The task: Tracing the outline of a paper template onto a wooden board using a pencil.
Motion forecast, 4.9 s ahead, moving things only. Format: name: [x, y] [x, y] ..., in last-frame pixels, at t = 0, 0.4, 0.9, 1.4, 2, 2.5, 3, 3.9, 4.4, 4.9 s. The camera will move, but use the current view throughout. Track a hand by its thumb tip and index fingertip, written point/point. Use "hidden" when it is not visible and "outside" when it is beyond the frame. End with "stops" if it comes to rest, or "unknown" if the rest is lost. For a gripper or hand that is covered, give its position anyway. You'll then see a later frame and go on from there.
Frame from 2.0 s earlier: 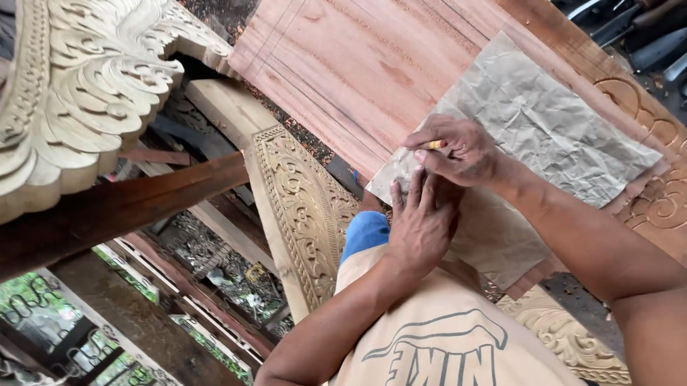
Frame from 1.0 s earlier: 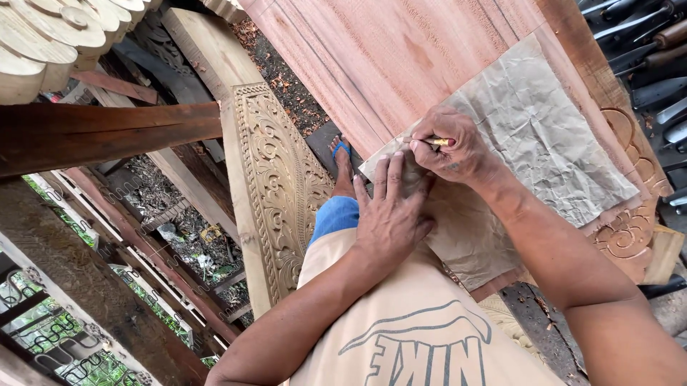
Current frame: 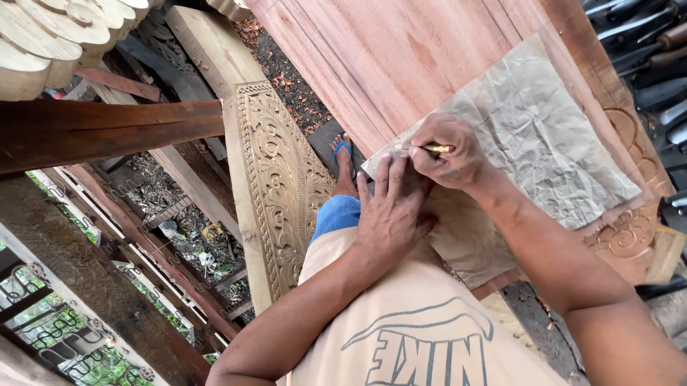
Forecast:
short yellow pencil: [432, 149] [427, 149] [432, 149] [523, 223] [541, 206] [626, 288] [592, 286] [585, 285] [576, 294] [575, 292]
crumpled paper template: [501, 161] [502, 160] [503, 166] [518, 167] [526, 164] [543, 184] stops
left hand: [434, 227]/[430, 170] [434, 227]/[427, 168] [435, 231]/[430, 170] [444, 225]/[435, 170] [487, 307]/[510, 261] [508, 280]/[507, 266] [508, 263]/[508, 249] [506, 265]/[512, 260] stops
right hand: [413, 146]/[419, 145] [407, 146]/[414, 146] [415, 149]/[418, 149] [509, 220]/[512, 213] [527, 208]/[530, 205] [602, 293]/[607, 289] [575, 286]/[586, 290] [568, 285]/[580, 289] [559, 294]/[570, 297] [558, 293]/[567, 296]

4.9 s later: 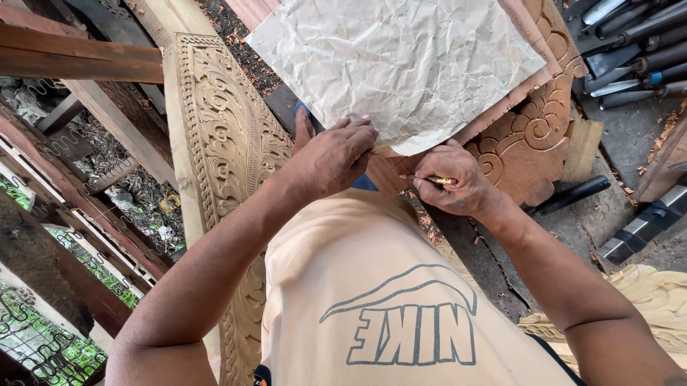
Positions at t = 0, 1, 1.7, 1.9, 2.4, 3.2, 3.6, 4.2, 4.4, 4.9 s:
short yellow pencil: [433, 179] [436, 157] [435, 157] [436, 158] [432, 168] [463, 134] [442, 86] [423, 114] [418, 110] [412, 106]
crumpled paper template: [394, 51] [391, 47] [392, 47] [393, 48] [399, 47] [402, 42] [405, 34] [388, 51] [384, 44] [379, 45]
left hand: [361, 151]/[371, 142] [359, 186]/[366, 183] [367, 183]/[385, 174] [365, 185]/[381, 180] [367, 185]/[388, 175] [367, 186]/[385, 175] [357, 148]/[395, 114] [416, 19]/[433, 13] [420, 15]/outside outside
right hand: [418, 181]/[424, 182] [425, 159]/[429, 161] [423, 160]/[429, 163] [424, 161]/[429, 163] [419, 171]/[426, 173] [445, 127]/[450, 131] [431, 84]/[437, 79] [409, 112]/[413, 105] [402, 111]/[406, 102] [397, 107]/[398, 101]

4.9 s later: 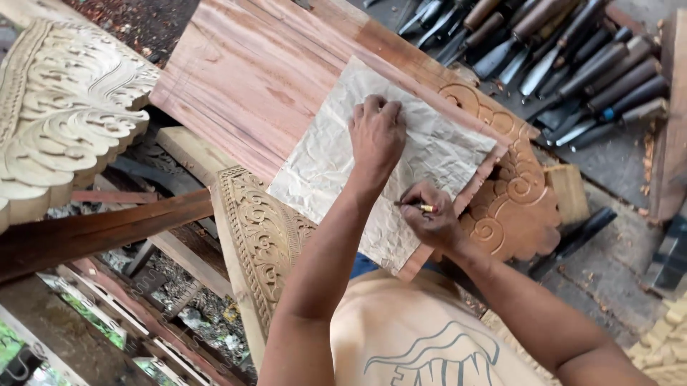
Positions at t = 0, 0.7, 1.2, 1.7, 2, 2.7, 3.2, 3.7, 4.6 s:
short yellow pencil: [419, 206] [392, 52] [390, 61] [388, 61] [388, 61] [385, 62] [379, 64] [378, 66] [431, 52]
left hand: [403, 118]/[401, 107] [408, 118]/[390, 85] [406, 122]/[389, 90] [406, 125]/[389, 91] [406, 124]/[388, 90] [405, 122]/[385, 81] [406, 121]/[386, 80] [406, 120]/[385, 79] [404, 118]/[391, 92]
right hand: [407, 209]/[406, 204] [380, 56]/[382, 53] [377, 63]/[380, 61] [374, 63]/[377, 61] [375, 62]/[378, 60] [370, 65]/[374, 65] [366, 69]/[370, 66] [367, 69]/[370, 66] [416, 52]/[414, 47]

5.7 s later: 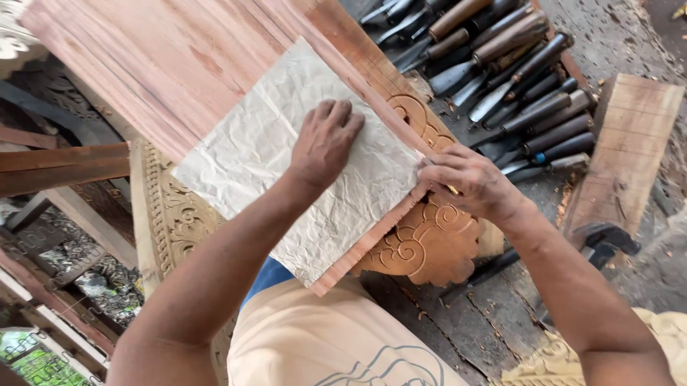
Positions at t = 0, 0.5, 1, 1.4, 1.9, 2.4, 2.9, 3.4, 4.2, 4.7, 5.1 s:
short yellow pencil: [444, 183] [444, 174] [439, 168] [428, 168] [389, 104] [309, 67] [316, 63] [316, 65] [324, 62] [325, 64] [316, 69]
crumpled paper template: [301, 166] [302, 166] [298, 170] [299, 163] [303, 169] [297, 166] [299, 156] [297, 156] [304, 150] [305, 151] [301, 156]
left hand: [342, 126]/[355, 115] [340, 140]/[358, 118] [351, 149]/[352, 136] [352, 158]/[353, 132] [351, 177]/[352, 134] [339, 172]/[332, 136] [299, 194]/[258, 143] [298, 192]/[253, 143] [297, 196]/[251, 145] stops
right hand: [429, 185]/[422, 174] [429, 183]/[421, 171] [420, 171]/[418, 168] [424, 176]/[413, 168] [376, 113]/[364, 104] [299, 86]/[287, 59] [304, 83]/[290, 54] [305, 84]/[291, 54] [315, 81]/[298, 53] [314, 83]/[300, 54] [305, 85]/[294, 60]

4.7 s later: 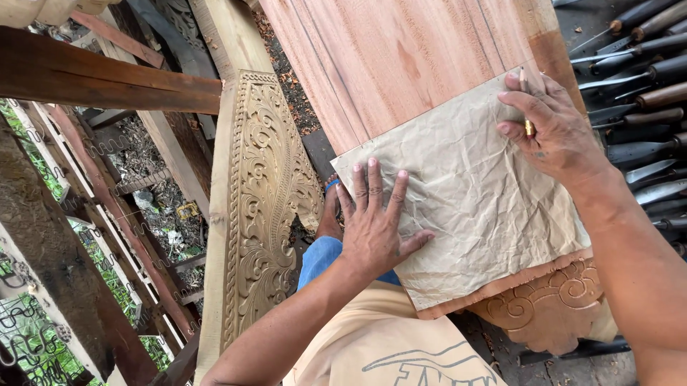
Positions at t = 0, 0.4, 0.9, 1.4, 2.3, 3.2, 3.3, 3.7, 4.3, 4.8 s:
short yellow pencil: [527, 113] [515, 116] [521, 113] [517, 118] [509, 125] [511, 116] [511, 115] [519, 115] [509, 102] [622, 225]
crumpled paper template: [464, 195] [458, 199] [458, 195] [456, 199] [451, 206] [453, 200] [453, 199] [455, 202] [445, 190] [450, 188]
left hand: [432, 238]/[403, 171] [432, 233]/[398, 168] [444, 231]/[412, 165] [440, 234]/[409, 168] [436, 229]/[403, 172] [436, 224]/[399, 166] [436, 223]/[399, 166] [439, 224]/[402, 167] [527, 219]/[541, 198] [542, 235]/[550, 212]
right hand: [497, 126]/[504, 96] [489, 126]/[496, 100] [494, 122]/[501, 95] [490, 129]/[494, 100] [485, 137]/[488, 111] [483, 131]/[489, 100] [483, 130]/[489, 99] [492, 127]/[497, 97] [483, 114]/[488, 88] [594, 220]/[594, 211]

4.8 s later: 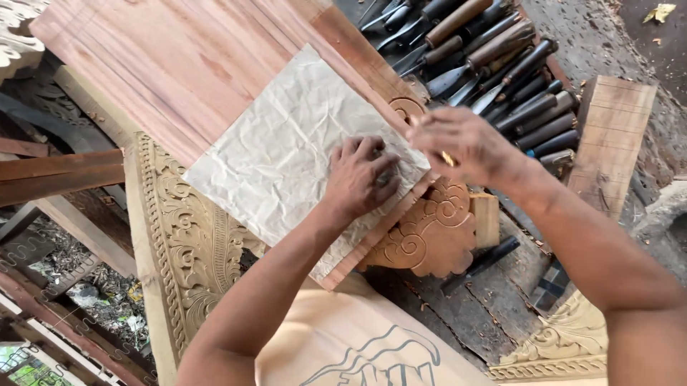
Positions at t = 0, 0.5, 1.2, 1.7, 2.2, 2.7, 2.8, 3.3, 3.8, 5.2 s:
short yellow pencil: [438, 150] [445, 164] [474, 168] [469, 170] [467, 169] [468, 171] [470, 169] [463, 177] [462, 177] [466, 168]
left hand: [396, 181]/[396, 160] [416, 196]/[399, 149] [401, 169]/[405, 165] [403, 173]/[410, 162] [401, 173]/[409, 163] [400, 175]/[407, 164] [402, 176]/[407, 164] [403, 177]/[410, 162] [403, 177]/[409, 164] [445, 184]/[426, 170]
right hand: [422, 154]/[412, 146] [434, 167]/[423, 159] [470, 170]/[465, 168] [460, 172]/[455, 171] [459, 173]/[454, 173] [459, 175]/[456, 174] [461, 173]/[458, 172] [456, 183]/[447, 182] [456, 182]/[446, 183] [458, 172]/[456, 172]

